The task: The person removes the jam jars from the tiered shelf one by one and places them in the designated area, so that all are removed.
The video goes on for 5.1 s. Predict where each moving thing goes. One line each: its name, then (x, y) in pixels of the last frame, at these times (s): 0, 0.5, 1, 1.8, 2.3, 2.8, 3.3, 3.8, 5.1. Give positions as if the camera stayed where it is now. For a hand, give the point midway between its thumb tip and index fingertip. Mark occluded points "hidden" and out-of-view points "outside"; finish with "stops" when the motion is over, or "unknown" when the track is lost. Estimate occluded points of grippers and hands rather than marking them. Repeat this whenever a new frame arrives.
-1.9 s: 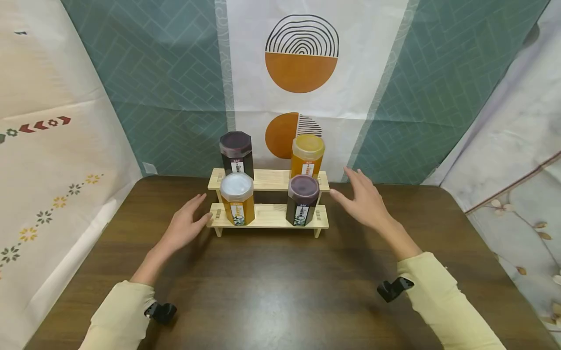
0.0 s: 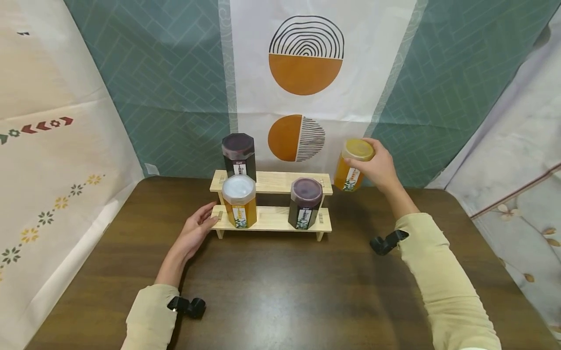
orange jam jar with yellow top: (353, 165) (350, 186) (341, 185) stops
dark jam jar with blackish top: (239, 157) (239, 157) (239, 157) (239, 157) (239, 158) (253, 158) (288, 141) (348, 147) (384, 194)
right hand: (352, 148) (353, 171) (351, 167) (272, 128) (232, 143) (244, 138) (283, 121) (345, 126) (385, 179)

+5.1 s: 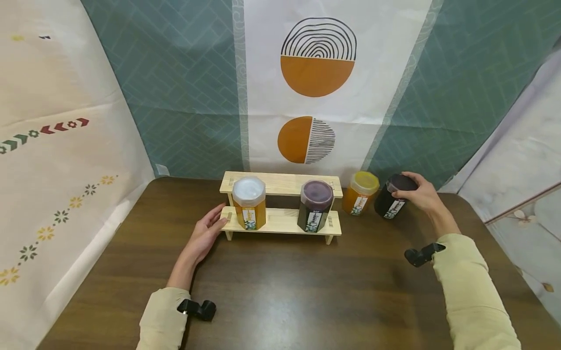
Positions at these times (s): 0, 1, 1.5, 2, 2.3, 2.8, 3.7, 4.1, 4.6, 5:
dark jam jar with purple top: (315, 206) (315, 206) (314, 206) (315, 209) (323, 211) (360, 204) (366, 220) stops
right hand: (395, 182) (357, 187) (310, 192) (310, 194) (319, 195) (357, 187) (366, 208) (363, 191) (276, 192) (245, 192)

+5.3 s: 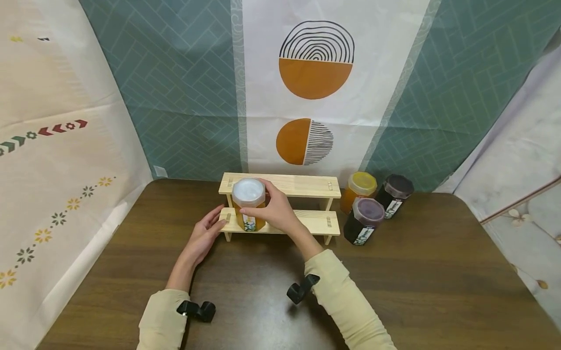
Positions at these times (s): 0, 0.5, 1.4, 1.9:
orange jam jar with white top: (250, 204) (262, 213) (329, 232) (385, 239)
right hand: (243, 195) (256, 204) (328, 221) (389, 228)

